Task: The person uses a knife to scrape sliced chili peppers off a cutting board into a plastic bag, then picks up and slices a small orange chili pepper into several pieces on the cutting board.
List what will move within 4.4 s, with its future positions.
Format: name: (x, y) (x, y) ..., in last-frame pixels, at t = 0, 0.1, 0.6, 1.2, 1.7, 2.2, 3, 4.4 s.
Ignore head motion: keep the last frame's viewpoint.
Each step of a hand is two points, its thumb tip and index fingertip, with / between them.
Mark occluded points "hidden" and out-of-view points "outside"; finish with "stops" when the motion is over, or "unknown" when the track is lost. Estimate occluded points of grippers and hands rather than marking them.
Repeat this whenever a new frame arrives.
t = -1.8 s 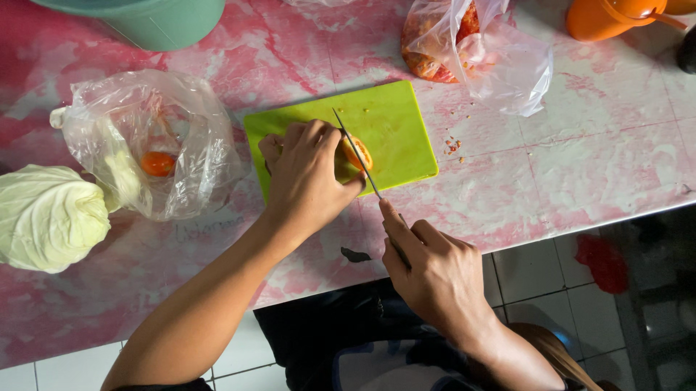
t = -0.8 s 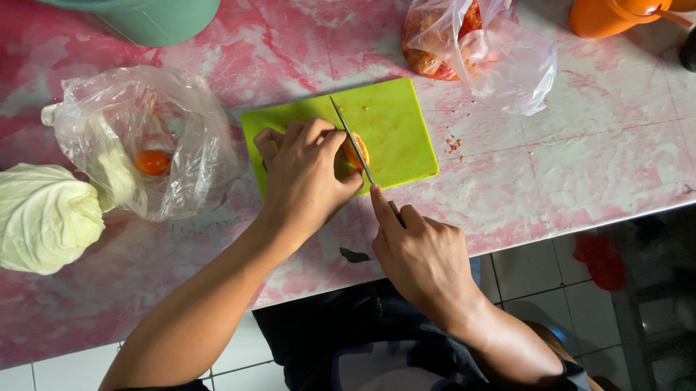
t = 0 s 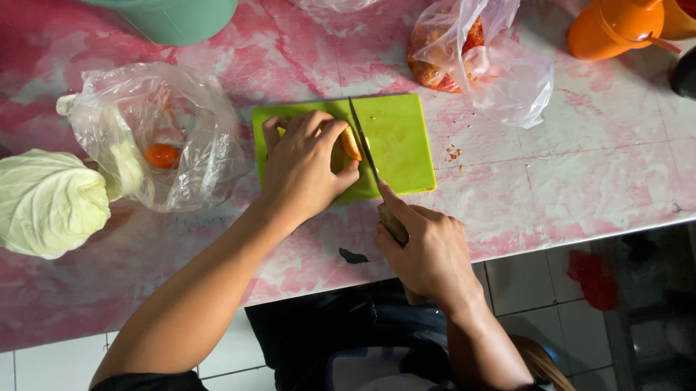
small orange pepper piece: (348, 144) (351, 146) (350, 153) stops
left hand: (355, 168)/(344, 131) (357, 169)/(345, 132) (351, 160)/(342, 138) (341, 159)/(345, 133) (364, 177)/(351, 135) (355, 178)/(349, 152) (360, 185)/(351, 145) (352, 180)/(347, 141)

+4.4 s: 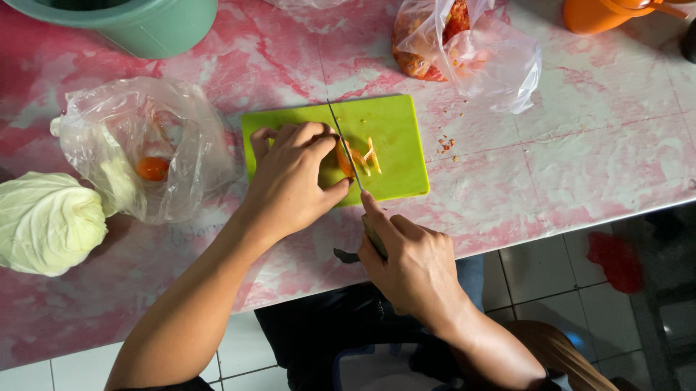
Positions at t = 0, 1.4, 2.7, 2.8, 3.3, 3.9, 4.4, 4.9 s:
small orange pepper piece: (344, 159) (341, 159) (336, 150) (336, 152) (335, 153) (333, 145) (334, 150) (328, 157)
left hand: (344, 184)/(337, 146) (341, 183)/(334, 152) (340, 169)/(329, 131) (339, 173)/(328, 132) (344, 175)/(339, 127) (341, 185)/(360, 153) (338, 173)/(330, 133) (327, 163)/(326, 149)

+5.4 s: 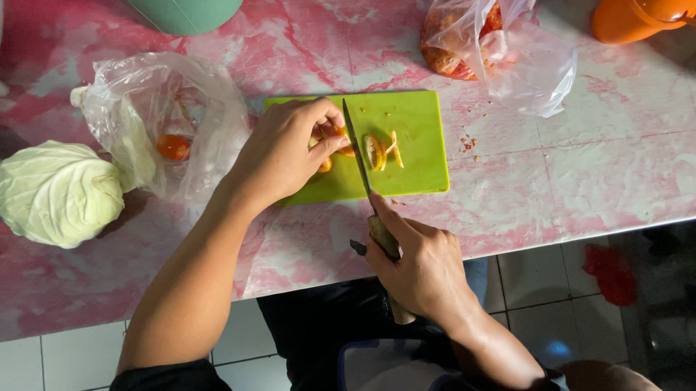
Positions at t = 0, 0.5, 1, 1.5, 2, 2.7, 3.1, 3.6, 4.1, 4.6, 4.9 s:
knife with wooden handle: (370, 195) (369, 204) (373, 198) (365, 190) (366, 197) (362, 198) (357, 185) (375, 201) (360, 196) (359, 194) (356, 190)
small orange pepper piece: (341, 141) (347, 150) (350, 152) (347, 146) (344, 146) (347, 155) stops
left hand: (346, 138)/(339, 132) (346, 140)/(338, 133) (351, 153)/(346, 135) (352, 156)/(345, 144) (350, 157)/(342, 142) (344, 150)/(339, 145) (347, 153)/(340, 144) (344, 146)/(342, 138) (338, 150)/(340, 140) stops
right hand: (370, 242)/(372, 191) (370, 246)/(373, 194) (371, 241)/(376, 189) (360, 238)/(364, 192) (363, 240)/(368, 193) (356, 243)/(361, 194) (350, 229)/(355, 185) (373, 242)/(377, 193) (356, 242)/(362, 190) (352, 242)/(358, 192) (350, 238)/(354, 189)

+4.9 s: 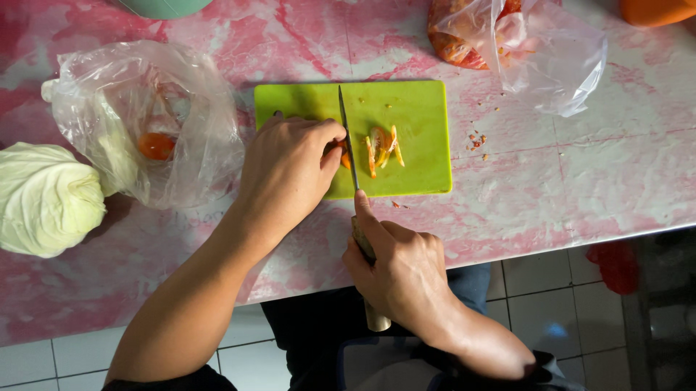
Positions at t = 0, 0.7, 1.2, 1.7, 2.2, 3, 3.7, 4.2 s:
knife with wooden handle: (358, 193) (366, 200) (363, 200) (354, 188) (353, 192) (391, 189) (387, 196) (397, 196)
small orange pepper piece: (345, 154) (344, 153) (343, 152) (342, 154) (334, 150) (341, 139) (342, 134) (341, 144)
left hand: (339, 149)/(341, 141) (342, 141)/(336, 137) (337, 147)/(339, 141) (336, 147)/(336, 143) (338, 151)/(334, 139) (360, 151)/(374, 144) (373, 156)/(366, 151) (333, 133)/(343, 112)
right hand: (352, 244)/(356, 193) (366, 245)/(370, 190) (358, 244)/(364, 189) (352, 235)/(355, 181) (351, 238)/(352, 186) (391, 230)/(388, 189) (391, 236)/(384, 194) (389, 245)/(399, 191)

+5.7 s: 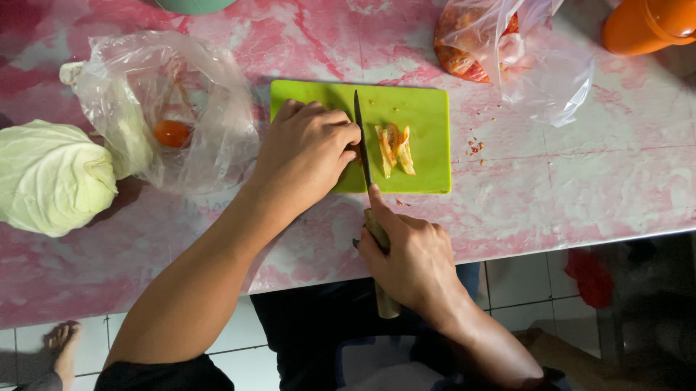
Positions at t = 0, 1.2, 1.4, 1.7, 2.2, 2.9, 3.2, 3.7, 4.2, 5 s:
knife with wooden handle: (370, 192) (367, 192) (373, 206) (378, 210) (366, 203) (373, 194) (370, 195) (366, 190) (365, 173) (366, 175)
small orange pepper piece: (358, 152) (353, 156) (353, 156) (352, 156) (353, 154) (351, 148) (353, 149) (352, 150) (345, 113) hidden
left hand: (353, 154)/(351, 147) (351, 147)/(347, 148) (347, 145)/(343, 152) (345, 145)/(342, 151) (345, 145)/(345, 144) (350, 144)/(349, 133) (345, 140)/(345, 133) (346, 140)/(346, 139) (347, 140)/(349, 139) (347, 135)/(352, 103)
right hand: (364, 235)/(371, 188) (361, 234)/(367, 186) (372, 245)/(376, 195) (374, 251)/(382, 200) (359, 245)/(367, 198) (367, 238)/(373, 185) (362, 243)/(370, 191) (360, 238)/(367, 186) (358, 216)/(365, 167) (360, 216)/(367, 169)

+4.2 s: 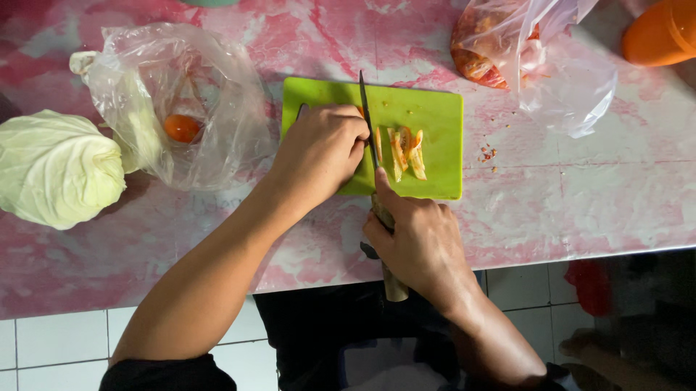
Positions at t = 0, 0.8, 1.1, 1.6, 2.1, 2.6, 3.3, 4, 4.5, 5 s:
knife with wooden handle: (378, 176) (380, 178) (385, 181) (381, 186) (371, 181) (376, 202) (407, 196) (432, 199) (391, 206) (399, 203)
left hand: (362, 142)/(364, 141) (361, 137)/(368, 105) (363, 133)/(376, 108) (349, 122)/(352, 119) (352, 134)/(355, 132) (354, 134)/(354, 132) (369, 121)/(371, 117) (394, 140)/(395, 136) (357, 142)/(355, 141) (363, 145)/(361, 146)
right hand: (370, 219)/(379, 170) (371, 219)/(380, 172) (385, 213)/(387, 171) (375, 222)/(387, 170) (363, 214)/(372, 168) (368, 237)/(377, 186) (399, 233)/(415, 179) (420, 230)/(445, 182) (385, 240)/(398, 184) (393, 236)/(404, 185)

